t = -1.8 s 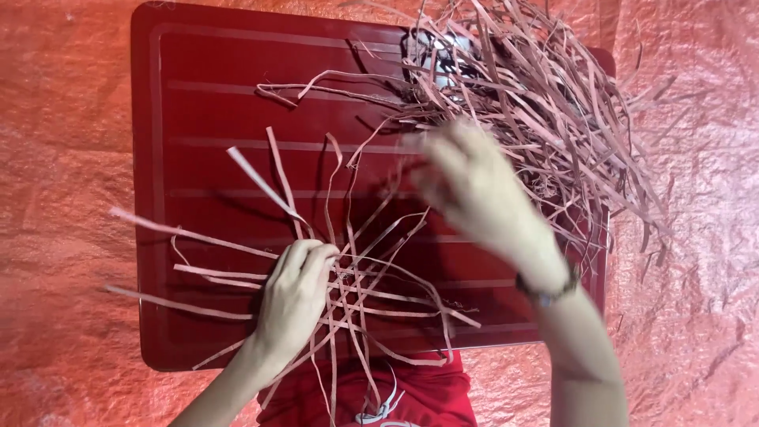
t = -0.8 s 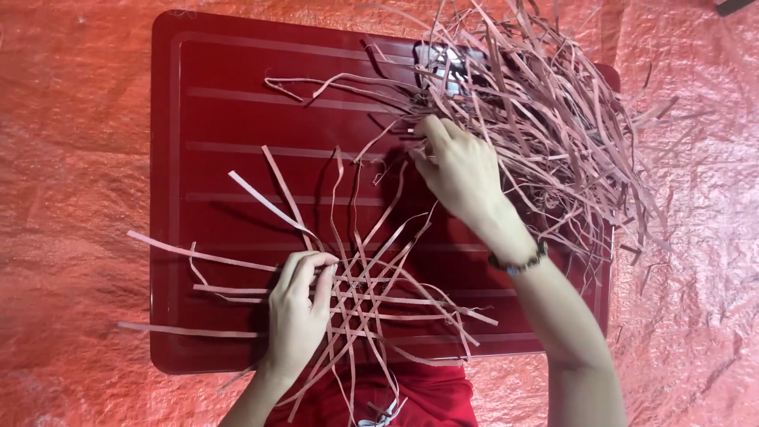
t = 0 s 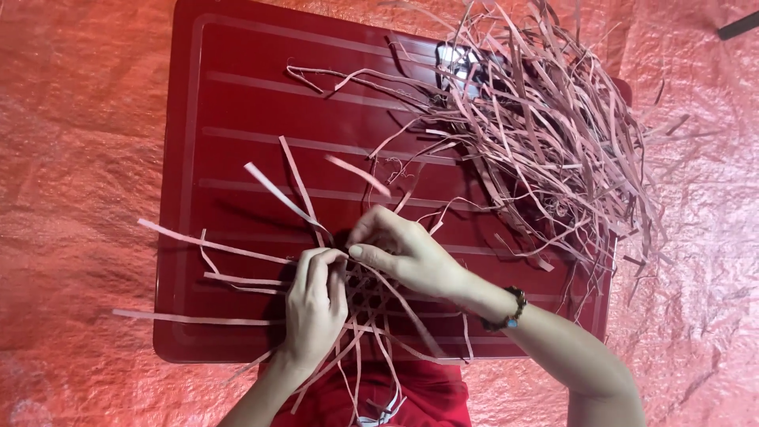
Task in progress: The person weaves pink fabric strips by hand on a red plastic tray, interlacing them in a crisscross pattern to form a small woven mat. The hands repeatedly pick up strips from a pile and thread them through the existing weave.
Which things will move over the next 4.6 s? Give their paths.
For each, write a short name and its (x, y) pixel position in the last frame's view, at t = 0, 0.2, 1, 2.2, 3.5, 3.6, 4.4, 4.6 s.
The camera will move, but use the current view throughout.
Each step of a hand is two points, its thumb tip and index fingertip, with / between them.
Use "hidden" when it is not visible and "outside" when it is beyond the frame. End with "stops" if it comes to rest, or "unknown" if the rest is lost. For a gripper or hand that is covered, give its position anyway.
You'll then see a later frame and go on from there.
left hand: (333, 272)/(341, 257) (340, 264)/(342, 260) (366, 288)/(349, 246) (359, 289)/(357, 262) (367, 282)/(363, 252) (366, 283)/(365, 253) (370, 251)/(364, 248) (367, 252)/(357, 253)
right hand: (353, 252)/(355, 242) (376, 278)/(373, 274) (390, 256)/(381, 250) (376, 245)/(383, 246) (393, 254)/(395, 255) (392, 254)/(396, 255) (391, 254)/(395, 257) (397, 253)/(395, 257)

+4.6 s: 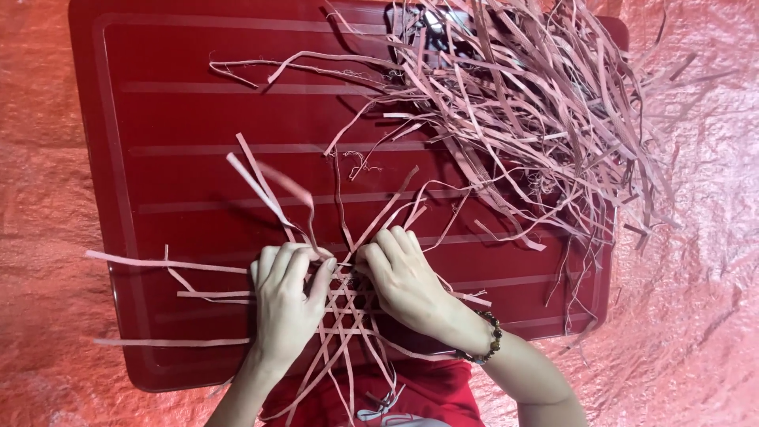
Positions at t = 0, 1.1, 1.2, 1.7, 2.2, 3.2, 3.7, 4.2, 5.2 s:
pink woven strip mat: (340, 299) (345, 302) (346, 302) (343, 303) (343, 299) (351, 295) (352, 292) (343, 296) (332, 312)
left hand: (332, 261)/(322, 264) (352, 300)/(328, 272) (352, 298)/(328, 271) (339, 293)/(320, 251) (337, 263)/(326, 265) (349, 271)/(360, 259) (344, 268)/(350, 265) (343, 270)/(344, 270) (339, 276)/(329, 274)
right hand: (367, 257)/(365, 261) (368, 259)/(369, 264) (375, 260)/(373, 267) (385, 261)/(371, 264) (383, 258)/(375, 267) (369, 265)/(377, 263) (392, 262)/(380, 265) (357, 278)/(348, 225) (355, 298)/(337, 282)

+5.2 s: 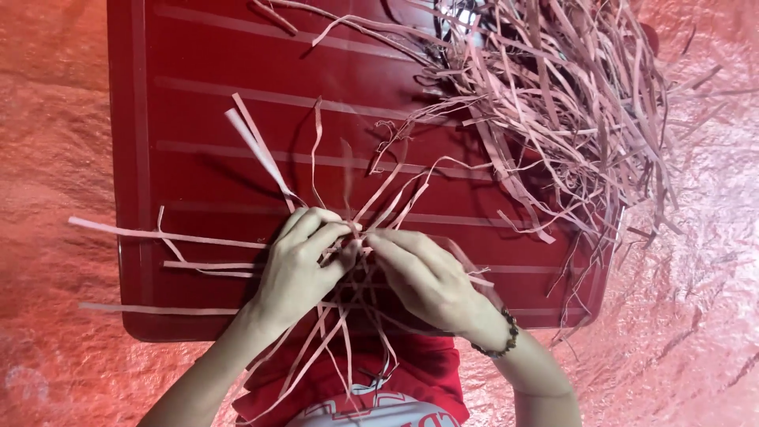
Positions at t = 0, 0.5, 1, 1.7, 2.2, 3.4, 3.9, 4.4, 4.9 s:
pink woven strip mat: (353, 270) (357, 277) (354, 275) (355, 271) (355, 253) (355, 240) (345, 242) (349, 239) (358, 244)
left hand: (360, 238)/(350, 235) (352, 296)/(352, 242) (351, 285)/(350, 245) (353, 300)/(347, 241) (339, 282)/(354, 226) (344, 275)/(352, 224) (351, 271)/(345, 208) (351, 269)/(350, 209) (349, 266)/(355, 214)
right hand: (381, 258)/(368, 238) (373, 278)/(372, 246) (365, 271)/(370, 247) (373, 278)/(374, 239) (360, 280)/(364, 240) (370, 247)/(366, 200) (359, 250)/(365, 201) (362, 247)/(376, 202) (389, 217)/(386, 212)

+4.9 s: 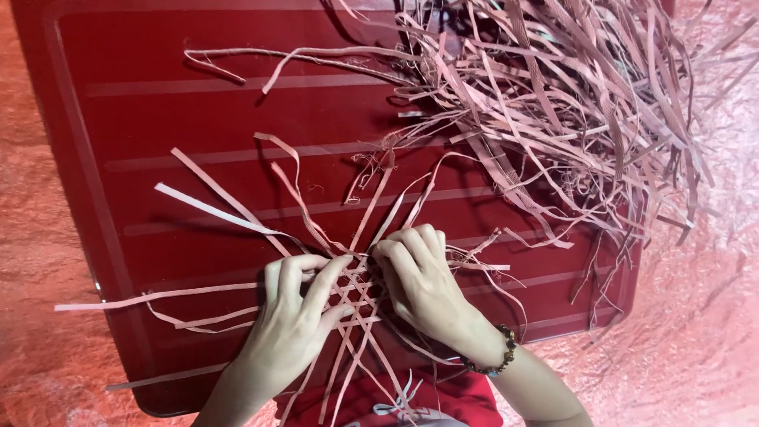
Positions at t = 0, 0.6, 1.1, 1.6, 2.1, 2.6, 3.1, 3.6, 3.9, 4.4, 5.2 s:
left hand: (351, 309)/(346, 259) (356, 308)/(352, 260) (353, 303)/(341, 253) (350, 301)/(345, 253) (354, 296)/(350, 253) (355, 299)/(352, 253) (336, 275)/(341, 247) (361, 270)/(380, 261) (355, 248)/(365, 235) (364, 246)/(373, 220) (332, 285)/(335, 268)
right hand: (381, 260)/(378, 255) (384, 259)/(381, 261) (374, 253)/(384, 254) (379, 252)/(385, 256) (378, 255)/(391, 258) (376, 261)/(384, 260) (365, 265)/(386, 269) (376, 259)/(386, 257) (375, 261)/(372, 252) (376, 264)/(368, 262) (364, 268)/(368, 256)

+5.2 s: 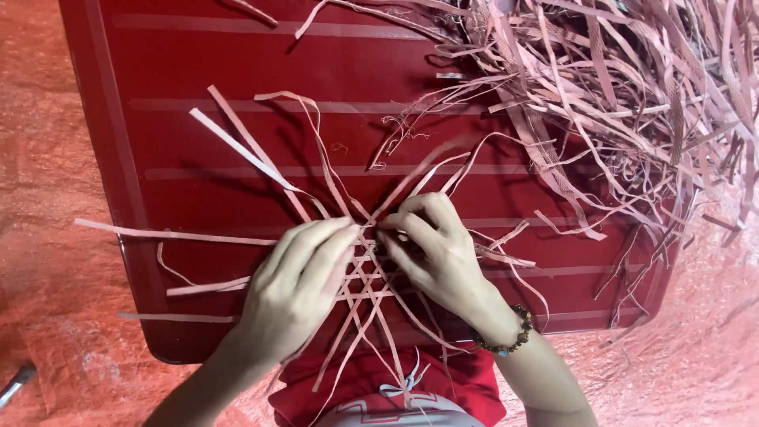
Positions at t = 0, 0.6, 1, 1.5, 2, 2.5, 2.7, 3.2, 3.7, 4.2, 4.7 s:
pink woven strip mat: (361, 267) (368, 260) (372, 258) (378, 261) (373, 259) (373, 257) (370, 256) (377, 258) (375, 270) (378, 274) (388, 264)
left hand: (350, 247)/(356, 228) (365, 252)/(355, 219) (363, 248)/(362, 218) (369, 254)/(377, 220) (384, 216)/(388, 201) (382, 209)/(368, 213) (379, 210)/(370, 211) (368, 245)/(367, 194) (379, 301)/(345, 244) (389, 305)/(340, 263) (391, 268)/(369, 233)
right hand: (383, 234)/(389, 223) (392, 224)/(404, 226) (404, 219)/(406, 223) (405, 234)/(407, 229) (403, 231)/(409, 226) (408, 224)/(413, 228) (407, 225)/(413, 230) (406, 229)/(412, 224) (441, 244)/(431, 239) (433, 242)/(434, 233) (414, 265)/(427, 232)

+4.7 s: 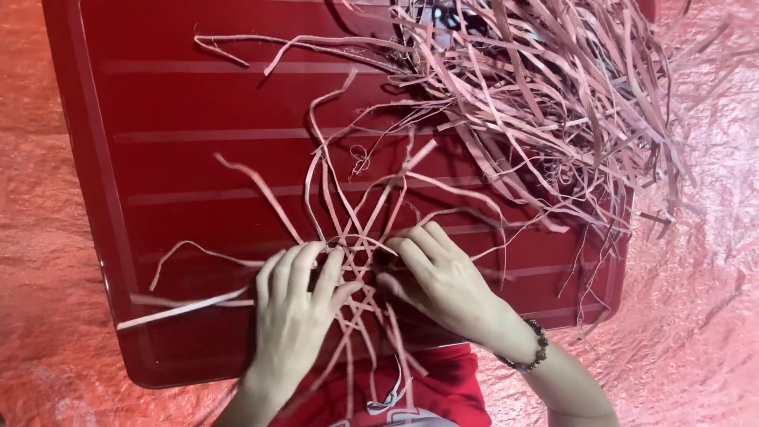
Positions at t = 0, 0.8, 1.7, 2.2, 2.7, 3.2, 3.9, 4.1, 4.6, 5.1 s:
pink woven strip mat: (353, 278) (359, 293) (358, 295) (360, 296) (361, 297) (355, 296) (354, 293) (355, 293) (353, 300) (350, 308)
left hand: (359, 282)/(335, 250) (367, 293)/(340, 265) (355, 310)/(350, 276) (358, 306)/(352, 276) (353, 304)/(352, 277) (356, 307)/(347, 280) (355, 307)/(350, 280) (357, 308)/(350, 280) (342, 280)/(345, 253) (333, 270)/(341, 272)
right hand: (376, 276)/(386, 245) (386, 266)/(380, 255) (374, 296)/(380, 271) (370, 297)/(378, 275) (372, 306)/(376, 280) (371, 281)/(366, 256) (363, 292)/(368, 260) (363, 290)/(365, 262) (367, 297)/(370, 265) (405, 291)/(369, 258)

